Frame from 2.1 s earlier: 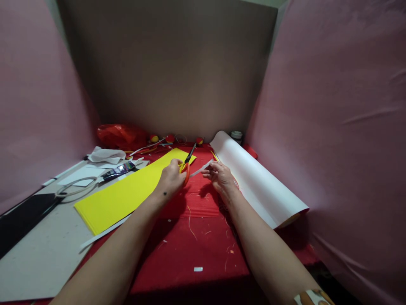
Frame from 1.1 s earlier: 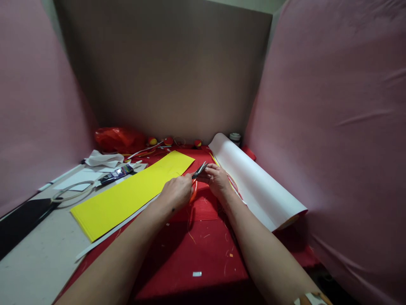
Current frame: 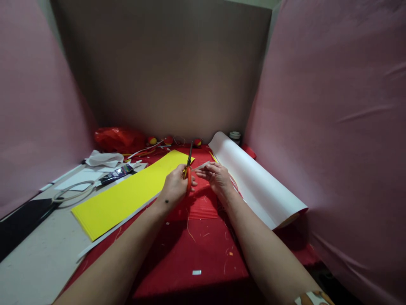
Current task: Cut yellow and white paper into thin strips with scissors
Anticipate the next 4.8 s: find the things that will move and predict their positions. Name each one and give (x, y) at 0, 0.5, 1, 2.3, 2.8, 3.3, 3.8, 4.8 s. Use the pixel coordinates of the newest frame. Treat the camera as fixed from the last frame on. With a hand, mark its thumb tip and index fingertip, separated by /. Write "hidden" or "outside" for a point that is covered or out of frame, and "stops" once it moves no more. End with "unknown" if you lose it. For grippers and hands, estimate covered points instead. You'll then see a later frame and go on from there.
red-handled scissors: (189, 168) (166, 168) (166, 165) (186, 171) (189, 174) (191, 177) stops
thin white paper strip: (199, 169) (185, 166) (179, 173) (205, 164) (210, 161) (209, 160) (210, 159) (212, 157)
left hand: (194, 178)/(193, 171) (179, 165)/(170, 160) (177, 168)/(171, 160) (186, 182)/(186, 181) (190, 180)/(188, 182) (187, 184)/(189, 179) (187, 184)/(187, 183) (190, 184)/(187, 185)
right hand: (205, 167)/(209, 166) (205, 168)/(206, 167) (192, 182)/(190, 185) (199, 170)/(203, 163) (203, 167)/(208, 159) (203, 168)/(209, 159) (202, 168)/(209, 161) (203, 168)/(210, 155)

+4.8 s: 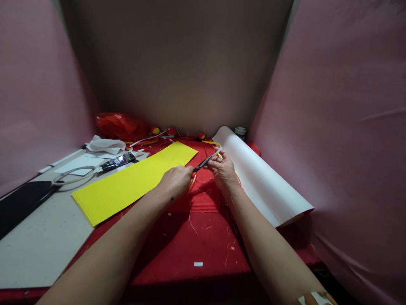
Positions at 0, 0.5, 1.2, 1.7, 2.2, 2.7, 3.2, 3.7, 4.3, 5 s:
red-handled scissors: (196, 170) (197, 170) (197, 171) (196, 171) (197, 170) (197, 171) (196, 171) (191, 162) (191, 161) (194, 169)
left hand: (194, 176)/(190, 177) (193, 177)/(191, 180) (193, 176)/(191, 180) (193, 178)/(192, 180) (192, 176)/(191, 178) (195, 177)/(192, 179) (192, 177)/(191, 180) (191, 170)/(190, 169) (195, 173)/(197, 161) (191, 175)/(191, 176)

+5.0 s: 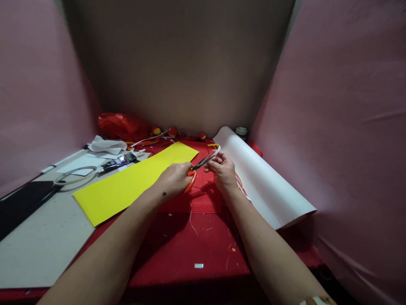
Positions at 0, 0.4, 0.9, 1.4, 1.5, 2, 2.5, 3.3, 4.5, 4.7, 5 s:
red-handled scissors: (194, 169) (195, 170) (195, 171) (195, 171) (195, 170) (195, 172) (196, 171) (197, 171) (198, 170) (190, 160) (189, 164)
thin white paper strip: (218, 150) (216, 151) (216, 153) (218, 153) (218, 152) (220, 152) (218, 152) (220, 145) (216, 148) (214, 153) (210, 158)
left hand: (192, 175)/(191, 176) (192, 176)/(189, 176) (191, 177)/(190, 176) (193, 177)/(191, 176) (193, 177)/(191, 176) (195, 178)/(191, 178) (193, 177)/(191, 178) (193, 177)/(192, 178) (196, 177)/(194, 177) (188, 168)/(186, 166) (199, 171)/(196, 165)
right hand: (209, 161)/(214, 153) (209, 162)/(215, 153) (209, 163)/(215, 155) (209, 163)/(215, 155) (209, 162)/(215, 155) (213, 160)/(218, 153) (210, 163)/(214, 154) (208, 164)/(213, 154) (205, 168)/(209, 156) stops

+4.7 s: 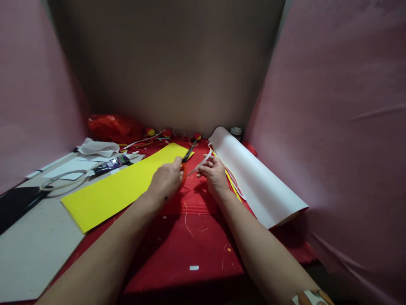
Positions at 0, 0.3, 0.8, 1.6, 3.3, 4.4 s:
red-handled scissors: (185, 161) (184, 166) (185, 166) (176, 164) (151, 156) (163, 156)
thin white paper strip: (209, 153) (205, 159) (214, 152) (219, 156) (206, 156) hidden
left hand: (183, 169)/(181, 168) (194, 172)/(191, 166) (184, 177)/(186, 172) (178, 172)/(177, 166) (154, 162)/(152, 157) (163, 161)/(162, 160)
right hand: (200, 167)/(205, 157) (198, 168)/(203, 158) (209, 160)/(213, 155) (211, 160)/(215, 155) (231, 154)/(233, 154) unknown

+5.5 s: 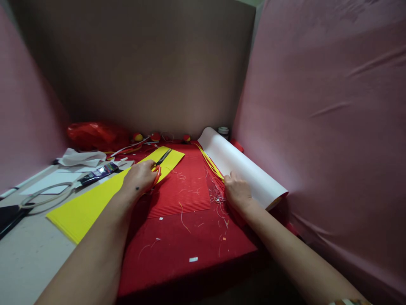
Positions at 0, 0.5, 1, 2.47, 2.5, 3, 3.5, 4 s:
red-handled scissors: (157, 165) (152, 161) (73, 182) outside outside outside outside outside
thin white paper strip: (218, 168) (220, 171) (225, 184) stops
yellow corrugated paper sheet: (112, 191) (112, 191) (112, 191) (146, 254) (146, 254) (151, 242) (151, 241) (152, 238)
left hand: (160, 170)/(156, 170) (153, 166)/(151, 164) (74, 189)/(70, 192) unknown
right hand: (231, 182)/(228, 183) (238, 185)/(234, 184) (133, 237)/(133, 234) outside outside outside outside outside

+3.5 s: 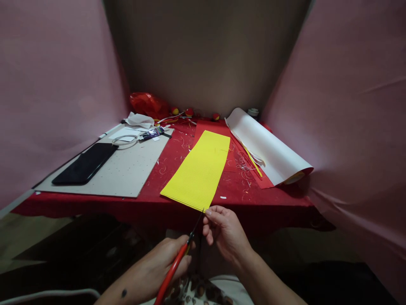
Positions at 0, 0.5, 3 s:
red-handled scissors: (184, 250) (188, 239) (188, 243)
left hand: (196, 257)/(194, 261) (198, 245)/(197, 251) (193, 237)/(192, 261)

